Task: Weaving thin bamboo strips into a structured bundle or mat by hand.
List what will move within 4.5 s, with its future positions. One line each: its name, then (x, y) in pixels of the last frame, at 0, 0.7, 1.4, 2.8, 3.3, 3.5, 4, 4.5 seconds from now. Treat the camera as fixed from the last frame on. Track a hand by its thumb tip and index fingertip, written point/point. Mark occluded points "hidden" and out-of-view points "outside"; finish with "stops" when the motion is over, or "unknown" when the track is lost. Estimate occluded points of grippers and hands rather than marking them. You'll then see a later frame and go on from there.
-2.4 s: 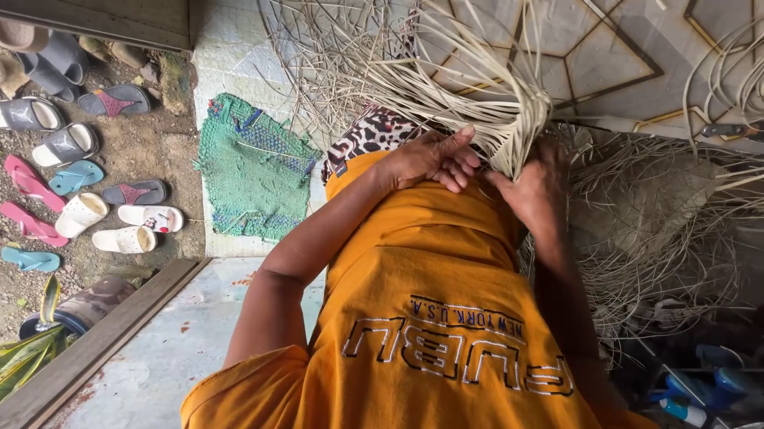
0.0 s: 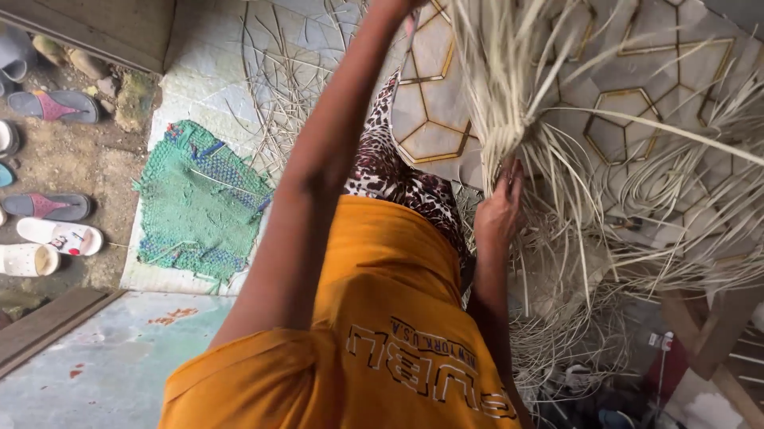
partly woven bundle of bamboo strips: (504, 107) (484, 107) (493, 114) (483, 127) (485, 132) stops
right hand: (499, 200)/(508, 167) (480, 185)/(496, 149) (537, 86)/(571, 71) (515, 163)/(509, 167) stops

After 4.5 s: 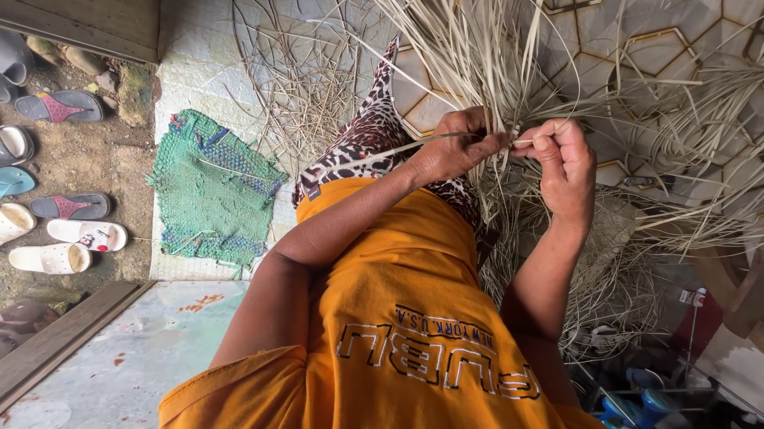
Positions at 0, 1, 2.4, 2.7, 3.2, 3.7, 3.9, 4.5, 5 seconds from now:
partly woven bundle of bamboo strips: (504, 101) (504, 105) (513, 108) (517, 110) (510, 107) (515, 107) (518, 107) (526, 116) (528, 118)
left hand: (507, 136)/(492, 148) (506, 150)/(491, 149) (501, 144)/(509, 137) (504, 142)/(511, 139) (502, 137)/(509, 134) (503, 138)/(509, 136) (506, 133)/(511, 132) (514, 147)/(521, 146) (519, 157)/(525, 155)
right hand: (543, 135)/(536, 137) (429, 172)/(428, 174) (527, 159)/(511, 170) (548, 148)/(548, 145) (506, 156)/(507, 152) (508, 157)/(509, 155) (529, 161)/(517, 159) (525, 161)/(530, 145) (531, 156)/(522, 155)

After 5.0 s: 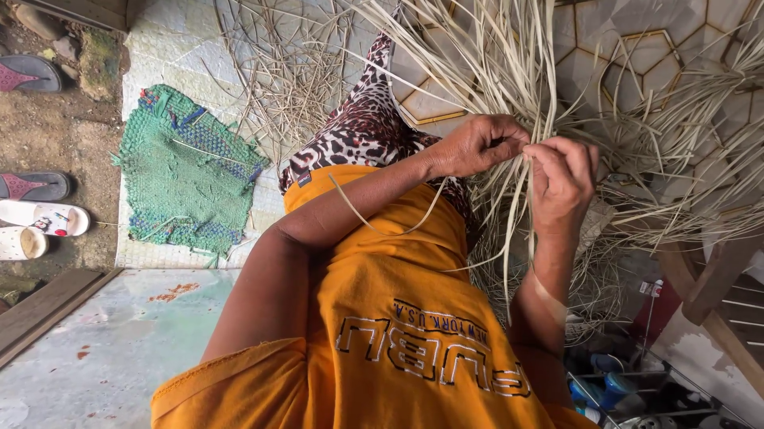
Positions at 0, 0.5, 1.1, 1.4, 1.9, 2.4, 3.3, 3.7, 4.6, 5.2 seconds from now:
partly woven bundle of bamboo strips: (535, 110) (529, 110) (528, 108) (525, 109) (516, 110) (517, 113) (521, 118) (523, 119) (516, 124) (512, 126)
left hand: (523, 149)/(528, 148) (519, 153)/(520, 156) (518, 144)/(524, 143) (521, 156)/(522, 161) (512, 155)/(521, 152) (513, 147)/(512, 155) (519, 160)/(508, 167) (517, 159)/(514, 168) (516, 170)/(505, 178) (515, 172)/(511, 181)
right hand: (535, 148)/(526, 147) (540, 147)/(541, 145) (525, 154)/(522, 151) (537, 147)/(533, 142) (529, 146)/(527, 142) (523, 162)/(519, 161) (528, 172)/(529, 164) (522, 172)/(523, 167) (537, 140)/(545, 145) (519, 157)/(522, 154)

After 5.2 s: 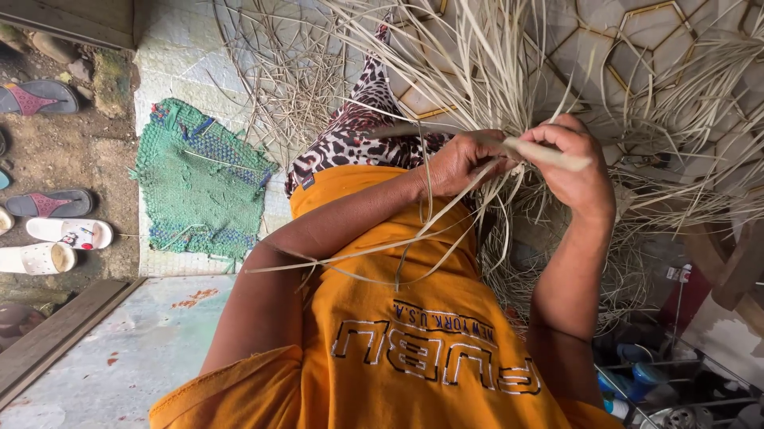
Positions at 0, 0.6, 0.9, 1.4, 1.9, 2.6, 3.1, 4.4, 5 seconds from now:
partly woven bundle of bamboo strips: (509, 114) (510, 117) (509, 116) (503, 108) (501, 111) (486, 106) (489, 109) (499, 110) (508, 113)
left hand: (513, 162)/(511, 171) (519, 164)/(510, 172) (512, 162)/(503, 170) (506, 137)/(497, 157) (503, 149)/(497, 161) (484, 144)/(497, 138) (491, 142)/(501, 142) (519, 133)/(496, 144) (522, 139)/(497, 149)
right hand: (519, 146)/(522, 142) (518, 146)/(526, 142) (518, 149)/(527, 142) (500, 163)/(499, 160) (525, 136)/(517, 140) (495, 132)/(497, 129) (501, 131)/(504, 132) (536, 142)/(523, 139) (522, 182)/(528, 177)

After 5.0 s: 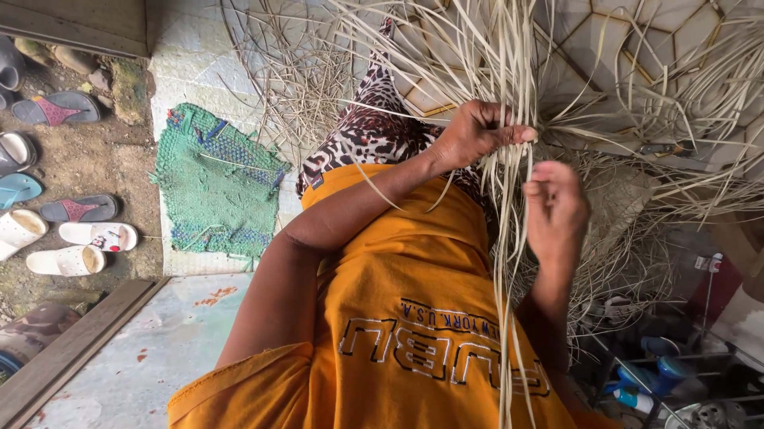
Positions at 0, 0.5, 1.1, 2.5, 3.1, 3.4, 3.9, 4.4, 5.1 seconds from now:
partly woven bundle of bamboo strips: (516, 107) (526, 119) (528, 113) (519, 78) (496, 69) (504, 73) (509, 74) (516, 76) (515, 82)
left hand: (530, 135)/(504, 145) (504, 155)/(512, 138) (512, 150)/(517, 145) (509, 117)/(500, 118) (486, 110)/(478, 111) (489, 108)/(479, 112) (502, 108)/(486, 118) (515, 109)/(504, 114) (509, 121)/(495, 122)
right hand: (531, 178)/(538, 172) (506, 176)/(490, 188) (510, 169)/(496, 182) (526, 111)/(525, 95) (497, 99)/(495, 92) (517, 97)/(513, 92) (521, 99)/(512, 102) (527, 101)/(516, 106) (434, 155)/(431, 154)

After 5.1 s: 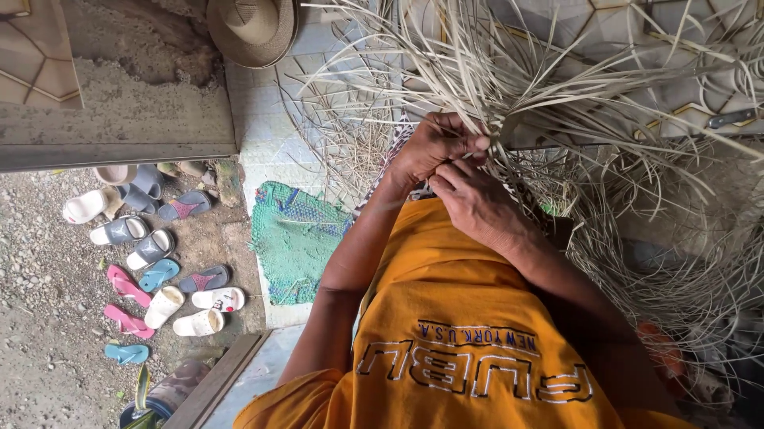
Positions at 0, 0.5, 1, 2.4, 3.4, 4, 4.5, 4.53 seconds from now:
partly woven bundle of bamboo strips: (487, 107) (496, 112) (496, 108) (502, 113) (499, 117) (501, 115) stops
left hand: (490, 141)/(478, 145) (490, 148)/(489, 145) (489, 147)/(492, 139) (494, 150)/(500, 147) (499, 146)/(489, 144) (505, 156)/(513, 149) (500, 147)/(511, 147) (501, 147)/(511, 146)
right hand: (433, 185)/(431, 185) (496, 171)/(512, 186) (510, 166)/(505, 170) (523, 155)/(511, 157) (514, 142)/(518, 142) (512, 142)/(512, 139) (511, 158)/(505, 157) (508, 160)/(502, 160)

